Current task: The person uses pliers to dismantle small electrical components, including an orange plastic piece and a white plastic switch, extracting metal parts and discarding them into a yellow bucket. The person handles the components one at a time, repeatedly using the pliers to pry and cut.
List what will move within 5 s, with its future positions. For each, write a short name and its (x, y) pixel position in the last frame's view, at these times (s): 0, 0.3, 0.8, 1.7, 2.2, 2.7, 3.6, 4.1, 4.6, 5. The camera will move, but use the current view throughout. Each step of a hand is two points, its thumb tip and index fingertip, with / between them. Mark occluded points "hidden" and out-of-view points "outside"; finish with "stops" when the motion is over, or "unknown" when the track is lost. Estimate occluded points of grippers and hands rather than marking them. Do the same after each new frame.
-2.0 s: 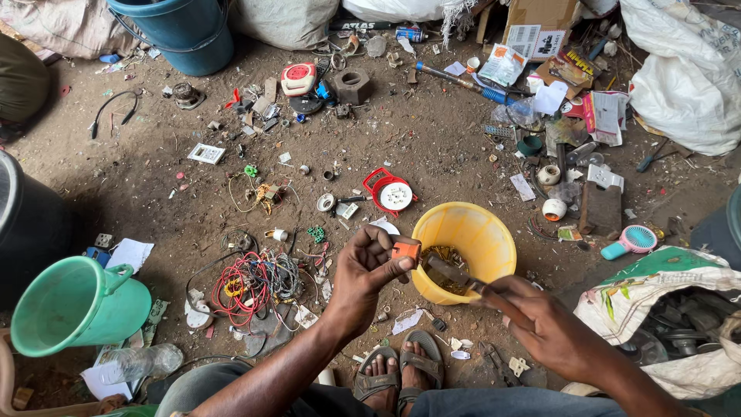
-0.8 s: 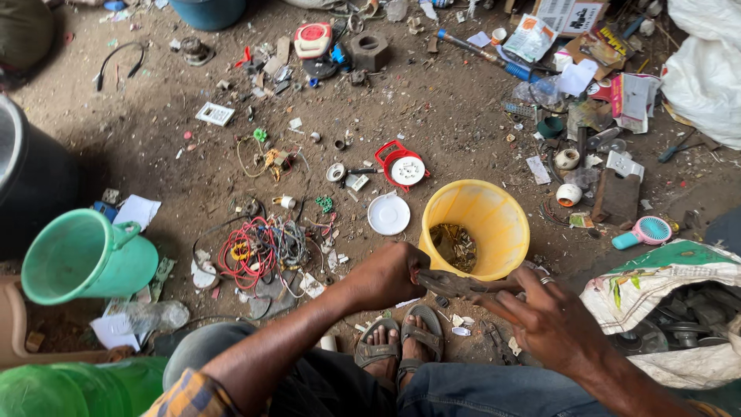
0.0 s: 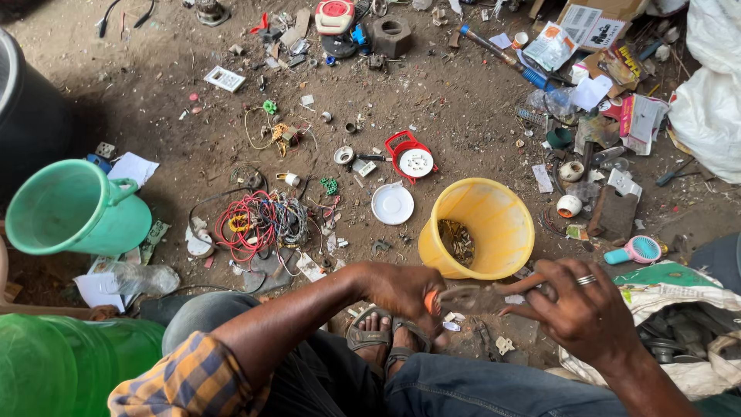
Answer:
rusty pliers: (486, 298) (489, 281) (503, 279) hidden hidden (494, 250) (492, 263) (474, 270) (439, 301) (433, 292)
orange plastic piece: (432, 302) (442, 280) (441, 264) (461, 242) (447, 226) (449, 238) (435, 256) (416, 237) (384, 207) (433, 279)
small metal insert: hidden hidden hidden hidden hidden hidden hidden (420, 237) (401, 209) hidden
left hand: (437, 341)/(424, 325) (448, 282)/(436, 266) (461, 295)/(444, 266) (447, 236)/(449, 251) (441, 244)/(447, 220) (441, 224)/(446, 231) (426, 248)/(434, 258) (403, 226)/(410, 231) (381, 211)/(387, 209) (430, 273)/(428, 264)
right hand: (521, 304)/(541, 294) (545, 301)/(535, 283) (550, 299)/(548, 284) unknown

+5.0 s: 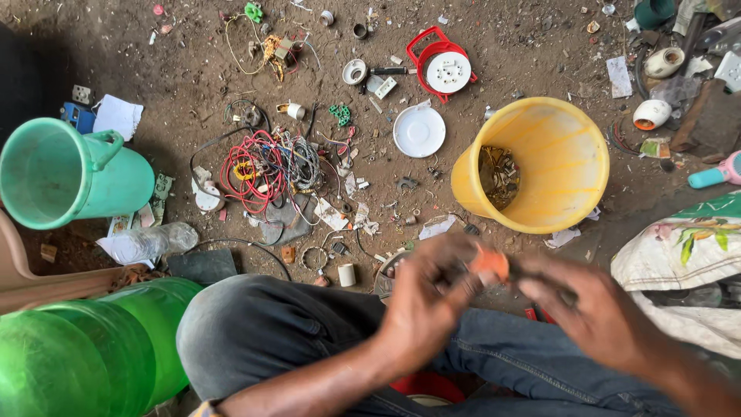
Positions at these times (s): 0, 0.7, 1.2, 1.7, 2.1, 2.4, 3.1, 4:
rusty pliers: (481, 256) (476, 275) stops
orange plastic piece: (490, 263) (504, 294) (496, 297) (495, 297) (494, 286) (491, 286) (479, 283) hidden
left hand: (491, 274)/(488, 255) (498, 317)/(503, 301) (496, 308)/(489, 300) (496, 311)/(490, 301) (494, 302)/(492, 292) (492, 298)/(493, 292) (475, 288)/(485, 291) (448, 277)/(463, 289)
right hand: (524, 289)/(509, 269) (523, 312)/(513, 306) (522, 320)/(525, 297) (518, 317)/(528, 306) (520, 302)/(521, 290) (518, 303)/(521, 288) (520, 301)/(529, 288) (477, 355)/(457, 325)

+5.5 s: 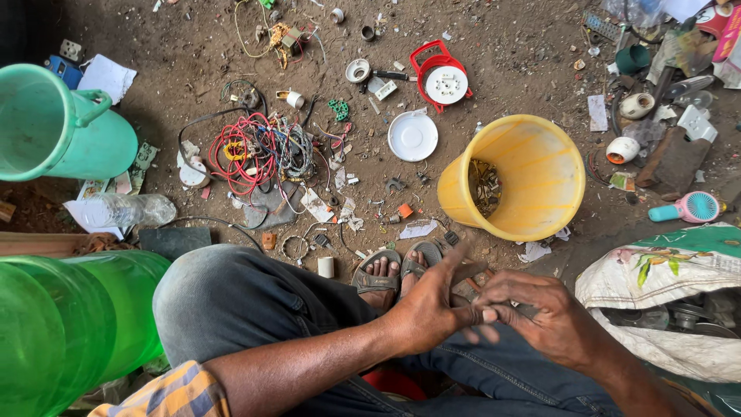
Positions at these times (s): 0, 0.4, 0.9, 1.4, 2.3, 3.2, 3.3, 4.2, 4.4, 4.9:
rusty pliers: (470, 251) (470, 251) (466, 260) (469, 261) outside (697, 216) (671, 210) (667, 211) (660, 217) (674, 206)
small metal insert: (479, 307) hidden hidden hidden (682, 181) (627, 170) (622, 174) hidden hidden hidden
left hand: (486, 311)/(468, 235) (469, 284)/(472, 291) (421, 239)/(420, 255) (434, 252)/(430, 254) (689, 186)/(669, 185) (632, 175)/(608, 197) (623, 174)/(614, 193) (566, 167)/(560, 127) (547, 139)/(542, 111) (514, 126)/(508, 102)
right hand: (490, 316)/(481, 300) (493, 298)/(497, 277) (474, 290)/(481, 275) (486, 288)/(482, 269) (723, 270)/(725, 226) (693, 253)/(676, 214) (676, 250)/(665, 210) (674, 262)/(663, 205) (676, 266)/(661, 211) (682, 274)/(669, 208)

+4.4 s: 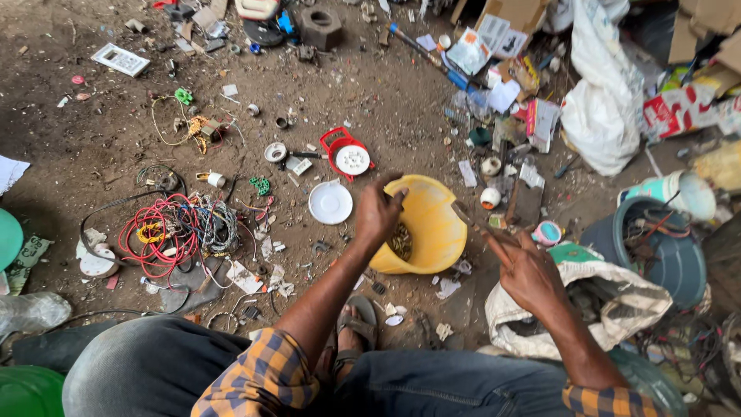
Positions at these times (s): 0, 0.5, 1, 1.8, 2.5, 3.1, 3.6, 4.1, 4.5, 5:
rusty pliers: (478, 228) (485, 222) (513, 242) (485, 320) (463, 274) (422, 286) (415, 302) (414, 300) (407, 301) (404, 306)
white plastic switch: (299, 164) (299, 164) (299, 164) (339, 199) (387, 239) (379, 271) (384, 277) (360, 282) (364, 284) (367, 287)
left hand: (406, 192)/(400, 174) (384, 186)/(376, 170) (304, 264)/(300, 257) (297, 172)/(299, 153) (379, 251)/(392, 232) (371, 277)/(380, 259) (381, 295)/(388, 268) (355, 295)/(364, 303) (364, 304)/(339, 257) (376, 304)/(347, 257)
right hand: (508, 266)/(488, 231) (515, 272)/(493, 228) (511, 275)/(507, 262) (462, 326)/(459, 314) (488, 308)/(475, 287) (468, 316)/(442, 287) (465, 321)/(448, 297) (448, 330)/(426, 312) (441, 339)/(417, 316) (432, 335)/(413, 315)

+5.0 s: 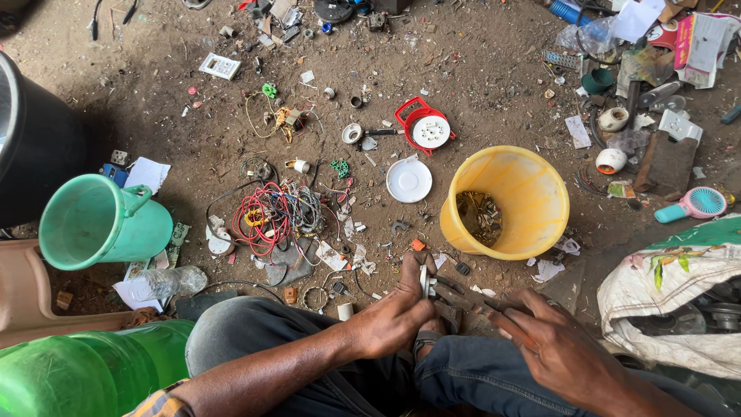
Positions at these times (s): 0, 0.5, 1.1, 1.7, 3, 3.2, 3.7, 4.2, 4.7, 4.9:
rusty pliers: (475, 303) (467, 298) (470, 297) (472, 297) (458, 310) (461, 316) (460, 317) (463, 314) (469, 338) (472, 352)
white plastic switch: (427, 281) (419, 291) (421, 291) (426, 286) hidden hidden hidden (422, 272) (422, 320) (430, 342)
left hand: (440, 299)/(412, 245) (410, 257)/(421, 302) (416, 260)/(426, 289) (416, 268)/(431, 266) (433, 271)/(426, 272) (431, 276)/(426, 284) (419, 259)/(430, 279) (420, 272)/(430, 276) (429, 347)/(413, 304) (441, 364)/(421, 322)
right hand: (509, 338)/(487, 313) (513, 327)/(479, 303) (524, 335)/(492, 306) (519, 340)/(483, 304) (493, 343)/(469, 317) (491, 355)/(482, 344) (488, 365)/(474, 361) (501, 360)/(479, 355) (514, 371)/(501, 376) (517, 380)/(514, 384)

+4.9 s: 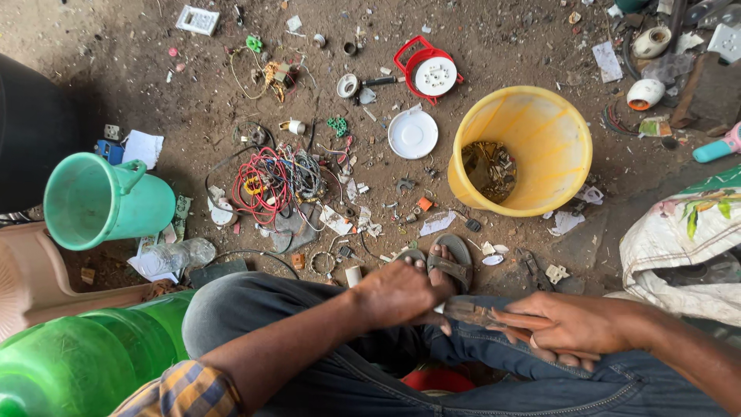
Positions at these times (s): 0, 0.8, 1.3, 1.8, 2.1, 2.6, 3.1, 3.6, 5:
rusty pliers: (484, 316) (499, 262) (499, 257) (499, 259) (485, 247) (494, 263) (497, 266) (493, 249) (488, 269)
white plastic switch: (440, 307) (443, 269) (430, 252) hidden hidden hidden (430, 260) hidden hidden
left hand: (451, 330)/(430, 288) (445, 234)/(459, 246) (429, 212)/(444, 260) (452, 228)/(434, 272) (436, 220)/(429, 278) (444, 253)/(429, 283) (441, 291)/(431, 252) (425, 233)/(441, 253) (437, 246)/(437, 268)
right hand: (531, 344)/(528, 347) (556, 296)/(515, 268) (559, 281)/(556, 254) (532, 260)/(527, 238) (526, 247)/(532, 224) (531, 276)/(514, 259) (524, 286)/(511, 268) (556, 277)/(518, 255) (553, 297)/(515, 274)

